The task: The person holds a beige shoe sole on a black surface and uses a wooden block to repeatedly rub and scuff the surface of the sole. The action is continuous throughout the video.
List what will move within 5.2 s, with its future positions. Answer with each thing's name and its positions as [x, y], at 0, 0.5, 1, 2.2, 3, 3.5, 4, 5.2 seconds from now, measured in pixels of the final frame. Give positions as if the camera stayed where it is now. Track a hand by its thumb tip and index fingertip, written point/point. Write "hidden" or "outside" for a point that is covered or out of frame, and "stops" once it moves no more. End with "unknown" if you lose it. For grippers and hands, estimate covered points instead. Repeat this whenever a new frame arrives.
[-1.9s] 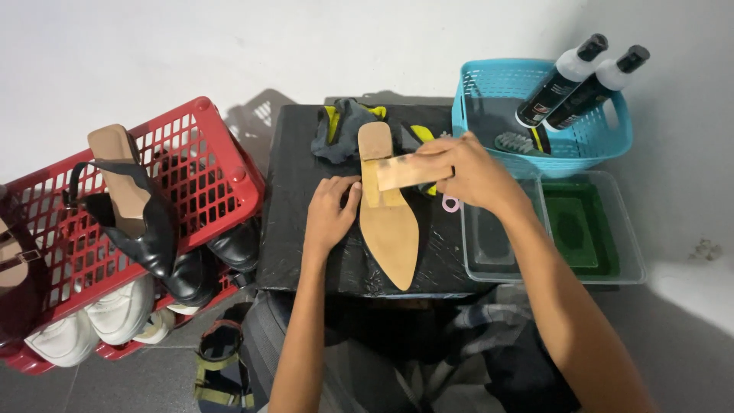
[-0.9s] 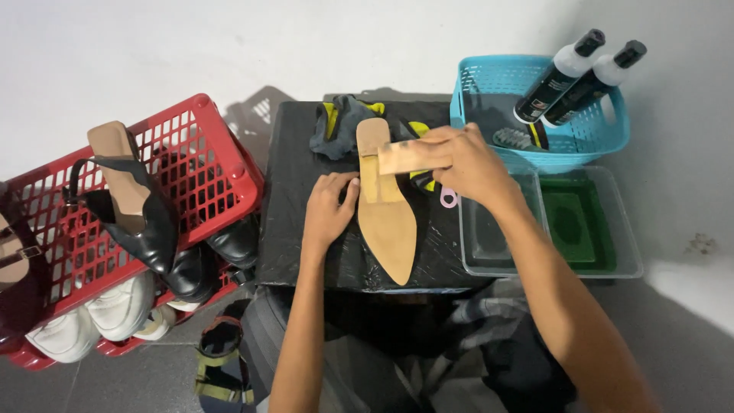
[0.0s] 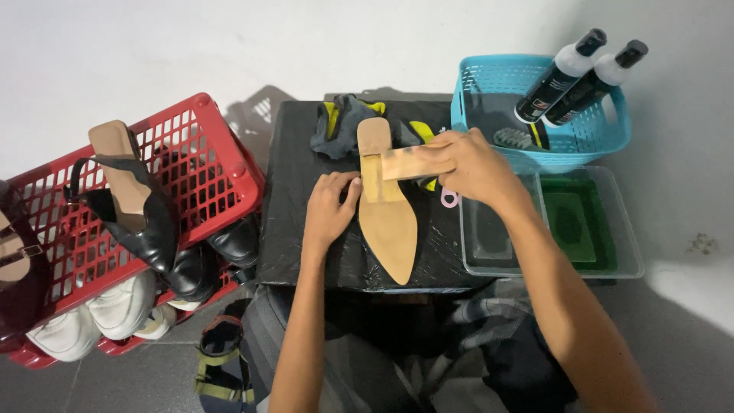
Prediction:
wooden block brush: [419, 162] [415, 168] [418, 162] [419, 164] [415, 162] [406, 166] [397, 162] [392, 169]
left hand: [357, 177]/[361, 177] [357, 180]/[361, 176] [358, 179]/[361, 176] [358, 178]/[360, 175] [357, 177]/[361, 174] [358, 179]/[360, 174] [351, 185]/[360, 175] [348, 193]/[359, 178]
right hand: [436, 177]/[429, 142] [433, 184]/[424, 147] [434, 187]/[423, 150] [437, 172]/[423, 141] [430, 167]/[424, 134] [416, 193]/[412, 154] [412, 186]/[401, 152] [410, 187]/[398, 151]

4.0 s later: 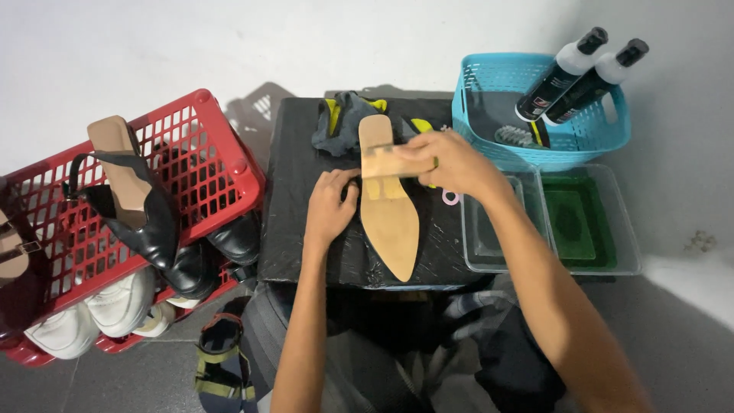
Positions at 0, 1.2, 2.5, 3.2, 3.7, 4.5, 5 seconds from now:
wooden block brush: [399, 161] [395, 167] [394, 161] [397, 159] [392, 175] [403, 170] [405, 159]

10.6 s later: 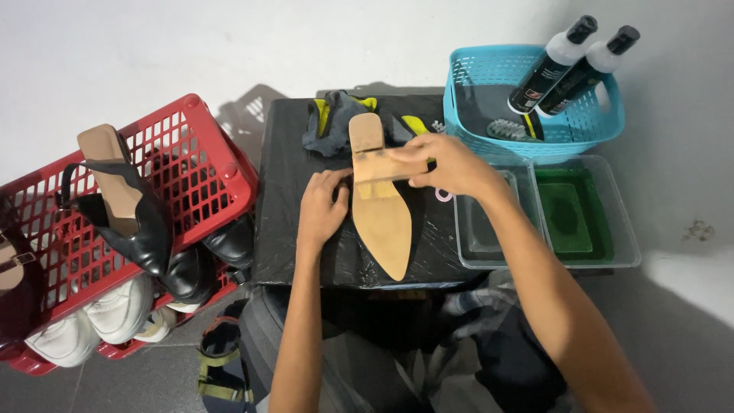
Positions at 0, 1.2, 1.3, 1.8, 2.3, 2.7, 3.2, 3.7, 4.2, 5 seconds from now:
wooden block brush: [390, 165] [392, 170] [392, 158] [391, 171] [390, 166] [387, 178] [386, 161] [385, 162] [384, 173] [406, 168]
right hand: [403, 184]/[395, 154] [408, 187]/[394, 159] [408, 181]/[399, 154] [407, 189]/[394, 159] [405, 188]/[395, 156] [408, 194]/[390, 167] [399, 187]/[395, 158] [395, 182]/[386, 150] [401, 189]/[387, 158] [417, 197]/[414, 164]

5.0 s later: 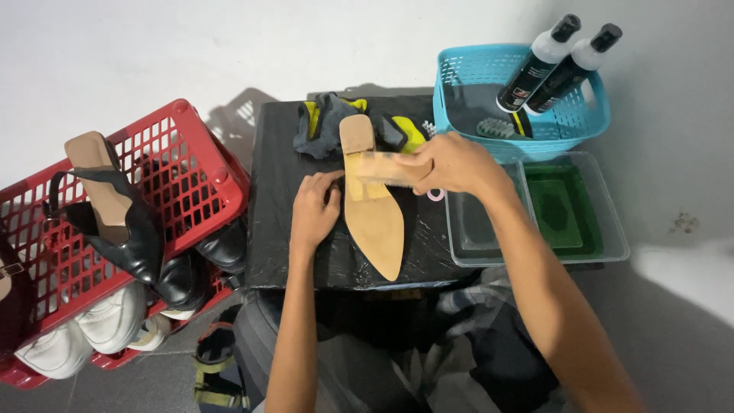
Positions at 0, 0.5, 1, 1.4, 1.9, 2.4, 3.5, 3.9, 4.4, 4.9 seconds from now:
wooden block brush: [396, 168] [390, 160] [386, 165] [387, 158] [384, 167] [381, 166] [383, 163] [382, 163] [386, 164] [382, 158]
right hand: [408, 196]/[404, 164] [395, 185]/[400, 151] [394, 185]/[399, 147] [397, 185]/[400, 150] [400, 190]/[394, 161] [398, 191]/[388, 157] [401, 183]/[392, 160] [396, 193]/[390, 159] [401, 182]/[389, 154] [401, 181]/[386, 152]

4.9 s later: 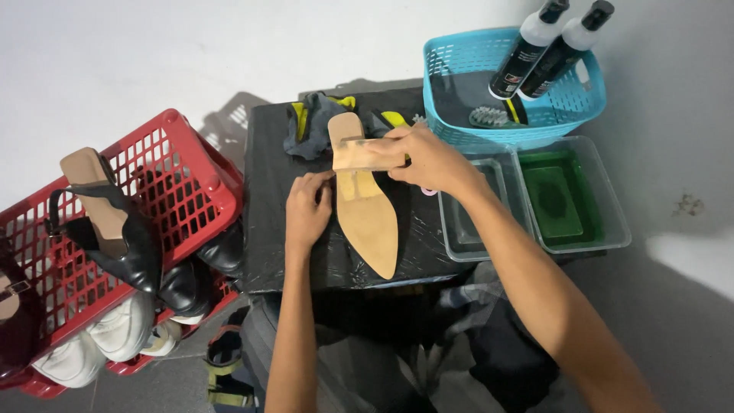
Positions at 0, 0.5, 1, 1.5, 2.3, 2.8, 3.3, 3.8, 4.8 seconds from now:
wooden block brush: [369, 155] [362, 171] [365, 155] [362, 167] [363, 162] [373, 163] [375, 167] [379, 157] [389, 159]
right hand: [390, 176]/[373, 148] [381, 188]/[364, 159] [380, 175]/[365, 148] [380, 181]/[364, 157] [384, 182]/[371, 156] [392, 181]/[376, 156] [393, 185]/[380, 157] [393, 176]/[386, 141] [402, 171]/[396, 143]

